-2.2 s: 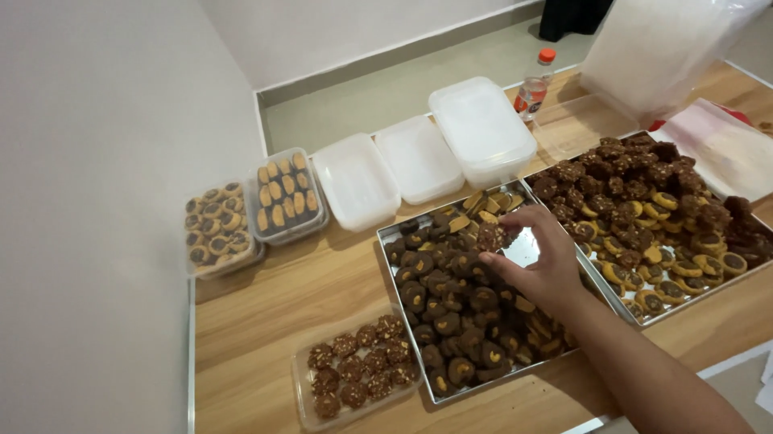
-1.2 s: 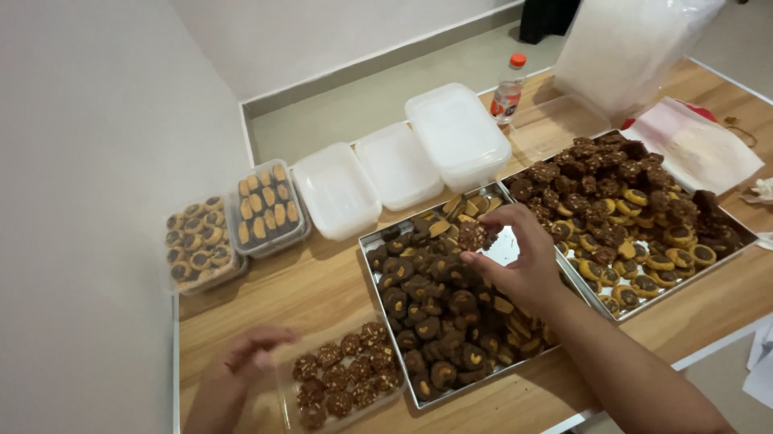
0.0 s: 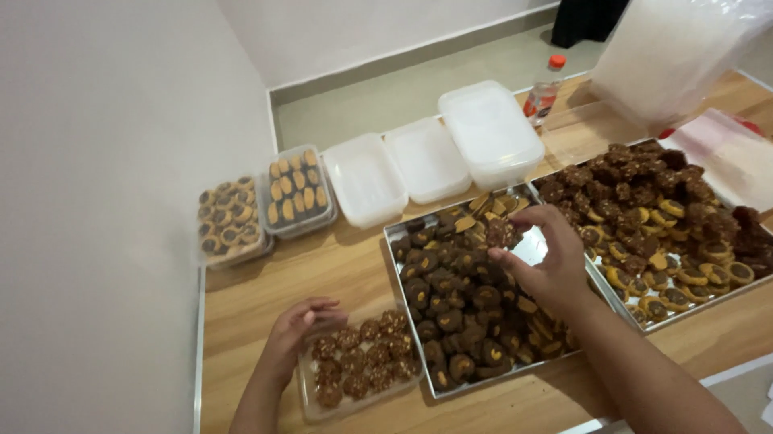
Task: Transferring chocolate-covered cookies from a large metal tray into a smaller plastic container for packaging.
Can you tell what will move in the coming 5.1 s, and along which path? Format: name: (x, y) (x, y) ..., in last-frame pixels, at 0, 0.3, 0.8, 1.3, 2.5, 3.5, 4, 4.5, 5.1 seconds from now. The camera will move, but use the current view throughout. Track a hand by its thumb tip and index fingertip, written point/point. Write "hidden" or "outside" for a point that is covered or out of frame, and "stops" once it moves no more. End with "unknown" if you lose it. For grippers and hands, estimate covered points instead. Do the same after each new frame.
round nut-studded chocolate cookie: (501, 234) (499, 235) (495, 239) (461, 270) hidden (388, 322) stops
round nut-studded chocolate cookie: hidden hidden hidden hidden hidden hidden hidden (632, 216) (628, 192)
left hand: (313, 312)/(335, 304) (317, 313)/(336, 305) (315, 314)/(337, 301) (313, 316)/(334, 302) (311, 314)/(331, 299) (310, 315)/(328, 303) (304, 310)/(324, 304) (304, 318)/(323, 308) (298, 323)/(317, 311)
right hand: (493, 250)/(511, 223) (491, 251)/(510, 225) (488, 253)/(507, 222) (460, 288)/(467, 250) (378, 342)/(374, 319) (560, 200)/(565, 191) (610, 221)/(626, 203) (616, 231)/(630, 214) (614, 202)/(634, 179)

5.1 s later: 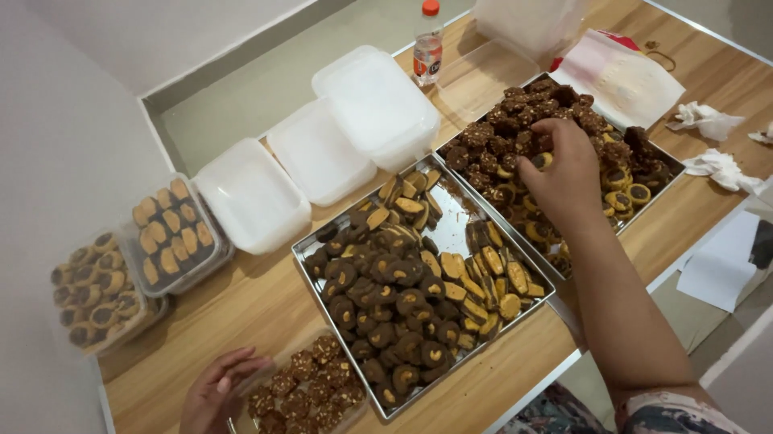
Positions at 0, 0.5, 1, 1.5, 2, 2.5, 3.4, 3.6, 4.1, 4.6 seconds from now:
round nut-studded chocolate cookie: (529, 143) (529, 140) (529, 141) (526, 141) (528, 139) (526, 140) (525, 142) (521, 142) (510, 148) (493, 161)
right hand: (519, 158)/(532, 128) (515, 153)/(534, 125) (509, 152)/(536, 125) (510, 151)/(533, 119) (511, 150)/(539, 121) (510, 151)/(535, 124) (510, 154)/(532, 127) (508, 155)/(530, 128) (499, 164)/(520, 133) (483, 182)/(500, 145)

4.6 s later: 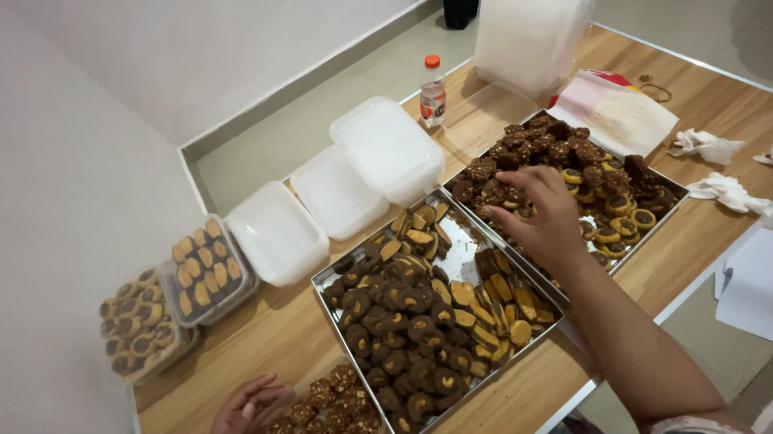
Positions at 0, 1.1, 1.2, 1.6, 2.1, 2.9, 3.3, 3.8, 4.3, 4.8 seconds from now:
round nut-studded chocolate cookie: (493, 193) (477, 202) (475, 205) (460, 218) (409, 262) (347, 348) (333, 393) (331, 406) (328, 387) (326, 386)
right hand: (485, 212)/(498, 178) (475, 223)/(479, 185) (473, 225)/(476, 189) (460, 237)/(458, 204) (413, 282)/(400, 252) (350, 379)/(326, 347) (333, 424)/(315, 397) (341, 422)/(317, 408) (350, 424)/(325, 408) (351, 425)/(327, 404)

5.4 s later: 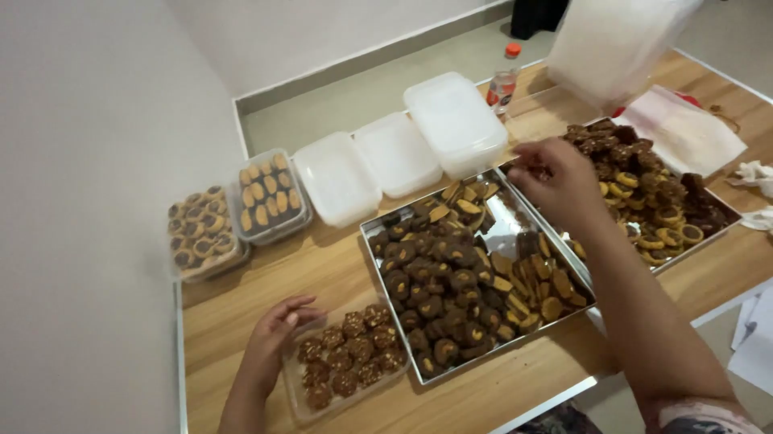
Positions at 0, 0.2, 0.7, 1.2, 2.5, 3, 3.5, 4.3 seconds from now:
round nut-studded chocolate cookie: hidden hidden hidden (565, 155) (583, 129) (572, 140) (504, 167) (464, 181)
right hand: (513, 177)/(511, 154) (568, 151)/(561, 137) (558, 180)/(561, 158) (560, 164)/(560, 146) (580, 142)/(589, 124) (562, 153)/(581, 136) (506, 185)/(511, 162) (462, 199)/(469, 176)

